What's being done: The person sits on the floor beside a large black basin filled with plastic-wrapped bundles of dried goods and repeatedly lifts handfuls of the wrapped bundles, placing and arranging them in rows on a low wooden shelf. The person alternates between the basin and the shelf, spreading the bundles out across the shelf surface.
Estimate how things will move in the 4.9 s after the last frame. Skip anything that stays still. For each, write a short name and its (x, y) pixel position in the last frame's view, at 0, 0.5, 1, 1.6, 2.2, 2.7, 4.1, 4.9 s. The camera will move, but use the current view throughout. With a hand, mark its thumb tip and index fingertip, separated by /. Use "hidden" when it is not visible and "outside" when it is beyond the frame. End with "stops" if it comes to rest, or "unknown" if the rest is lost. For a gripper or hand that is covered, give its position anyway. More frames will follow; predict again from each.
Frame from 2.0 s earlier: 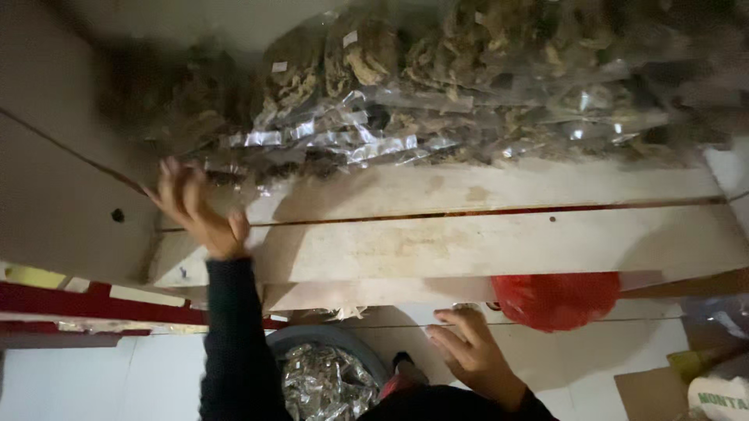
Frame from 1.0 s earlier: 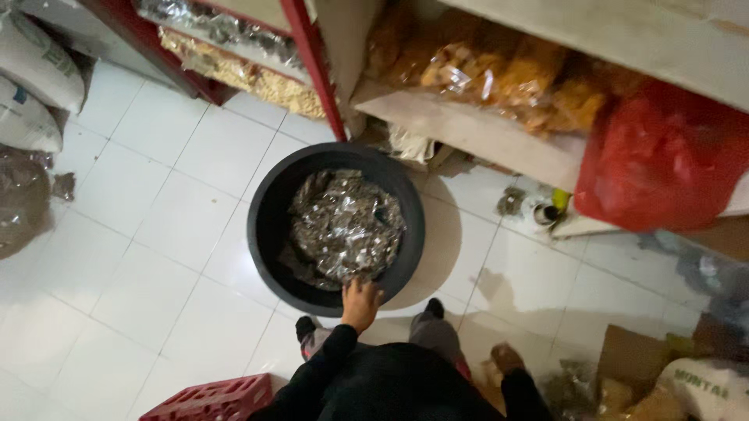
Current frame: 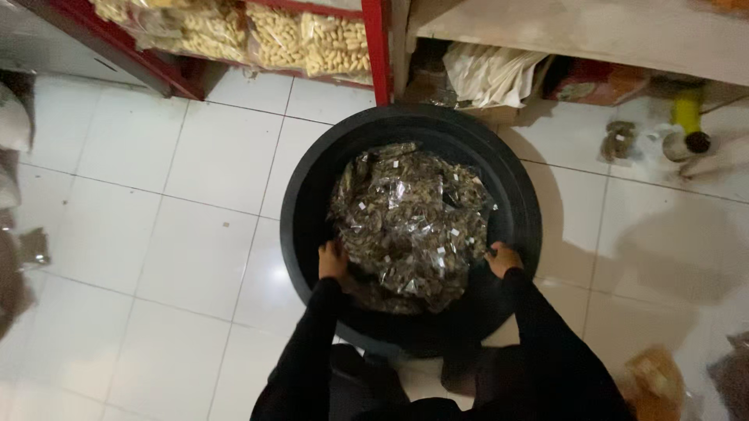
bunch of clear packets of dried goods: hidden hidden hidden hidden hidden (435, 243) (425, 267) (453, 239)
left hand: (349, 239)/(337, 233) (360, 176)/(338, 168) (365, 210)/(340, 192) (330, 203)/(341, 213) (361, 204)/(351, 191) (378, 209)/(360, 195) (404, 261)/(394, 250) (371, 280)/(369, 252)
right hand: (480, 249)/(491, 239) (444, 234)/(466, 207) (457, 242)/(480, 223) (470, 225)/(473, 219) (430, 239)/(433, 237) (404, 261)/(430, 228) (436, 258)/(431, 257) (451, 240)/(454, 237)

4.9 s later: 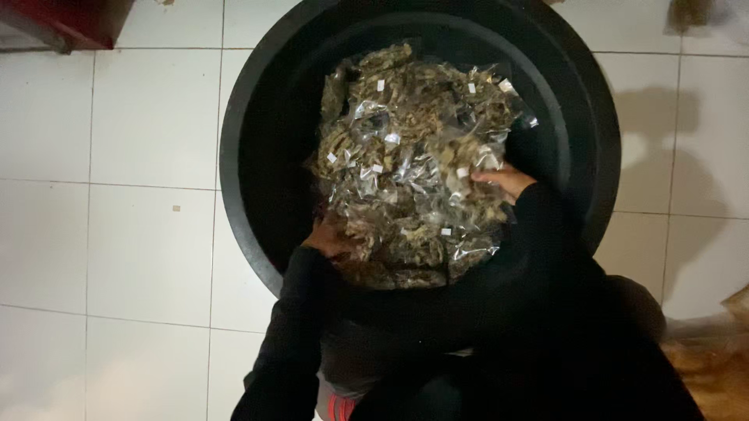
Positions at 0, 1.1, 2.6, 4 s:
bunch of clear packets of dried goods: (468, 175) (389, 144) (394, 176) hidden
left hand: (369, 246)/(361, 211) (373, 145)/(327, 127) (368, 169)/(363, 158) unknown
right hand: (466, 176)/(468, 174) (413, 146)/(441, 138) (408, 157)/(405, 165) unknown

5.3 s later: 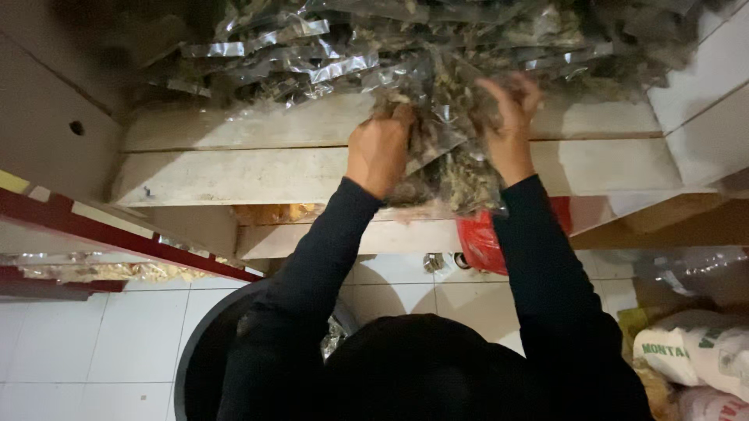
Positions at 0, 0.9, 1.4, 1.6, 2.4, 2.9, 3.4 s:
bunch of clear packets of dried goods: (445, 140) (423, 145) (423, 133) (412, 148) (430, 161) (438, 149) (422, 144)
clear packet of dried greens: hidden (448, 100) (466, 78) (393, 19) hidden hidden hidden
left hand: (406, 128)/(407, 114) (449, 195)/(426, 114) (463, 169)/(464, 121) (464, 196)/(472, 137) (473, 196)/(475, 147) (459, 177)/(462, 131) (439, 163)/(442, 118)
right hand: (478, 112)/(488, 82) (453, 141)/(436, 96) (489, 103)/(456, 61) (419, 74)/(382, 46) (344, 99)/(313, 44) (487, 192)/(490, 139) (492, 188)/(480, 164)

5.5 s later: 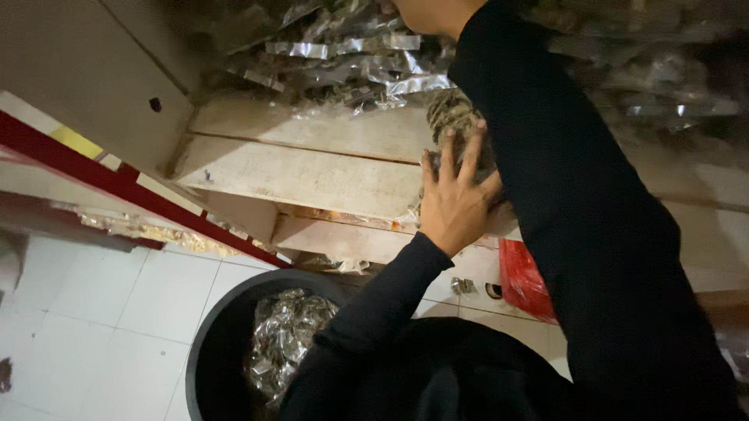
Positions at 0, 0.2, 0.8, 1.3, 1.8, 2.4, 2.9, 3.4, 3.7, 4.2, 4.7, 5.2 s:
bunch of clear packets of dried goods: (462, 164) (479, 161) hidden hidden hidden hidden hidden hidden hidden hidden hidden hidden
clear packet of dried goods: hidden hidden (438, 189) (378, 194) (289, 98) (203, 5) (198, 7) (209, 9) hidden hidden hidden hidden
clear packet of curled dried strips: hidden hidden (445, 122) (453, 128) (455, 131) (458, 138) (456, 138) (438, 148) (364, 107) (223, 17) (225, 7) outside
left hand: (509, 200)/(515, 159) (506, 197)/(511, 148) (461, 201)/(432, 165) (358, 208)/(360, 188) outside (197, 18)/outside (218, 34)/outside (218, 19)/outside (212, 16)/outside (245, 48)/outside (238, 43)/outside outside

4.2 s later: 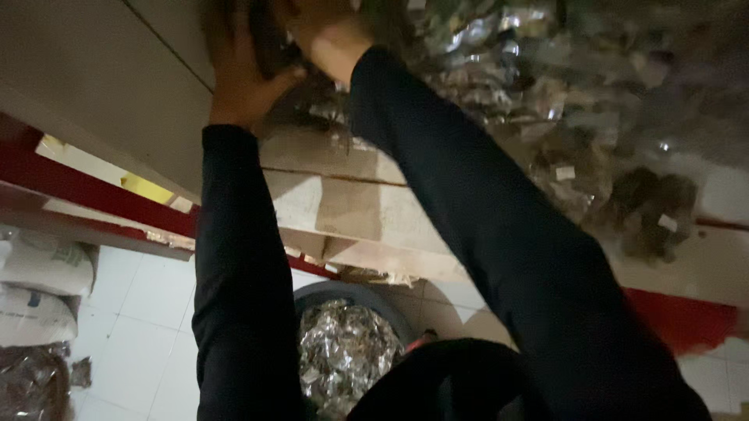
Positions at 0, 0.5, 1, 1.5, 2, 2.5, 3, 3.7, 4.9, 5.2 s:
clear packet of curled dried strips: (275, 41) (276, 31) (262, 22) (261, 31) (273, 29) (322, 68) (408, 135) (366, 175) (223, 53) (269, 32)
left hand: (298, 71)/(240, 0) (289, 67)/(232, 8) (237, 3)/outside (231, 34)/outside (254, 17)/outside outside (375, 161)/(374, 131) (292, 200)/(349, 143) (190, 63)/(188, 39) (197, 13)/(170, 1)
right hand: (298, 30)/(295, 16) (542, 203)/(530, 160) (620, 277)/(619, 244) (615, 268)/(618, 237) (596, 271)/(607, 229) (618, 279)/(630, 246) (433, 154)/(445, 69) (310, 156)/(320, 71) (523, 240)/(533, 204) (596, 295)/(620, 272)

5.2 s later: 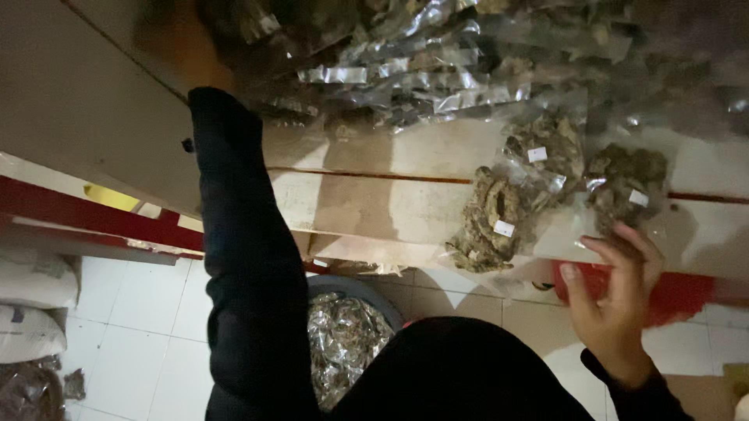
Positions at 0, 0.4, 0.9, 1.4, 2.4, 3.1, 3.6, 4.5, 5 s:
clear packet of curled dried strips: (234, 23) (201, 19) (191, 11) (195, 30) hidden hidden hidden hidden hidden
labelled packet of pale dried strips: (489, 220) (489, 220) (489, 220) (489, 220) (295, 127) (236, 9) hidden hidden hidden
labelled packet of dark dried goods: (626, 187) (626, 187) (626, 187) (626, 187) (695, 168) outside hidden hidden hidden
labelled packet of brown dried goods: (544, 152) (544, 152) (544, 152) (544, 152) (544, 152) (544, 152) (544, 152) (551, 192) hidden
left hand: (157, 7)/outside (163, 13)/(121, 8) (176, 15)/outside (203, 53)/(138, 27) (277, 154)/(243, 130) (293, 15)/outside (314, 54)/outside (529, 229)/(499, 196) (441, 228)/(431, 195)
right hand: (565, 263)/(585, 240) (582, 290)/(602, 274) (558, 287)/(568, 273) (552, 271)/(575, 247) (678, 204)/(709, 178) outside (364, 42)/outside (523, 264)/(541, 215) unknown

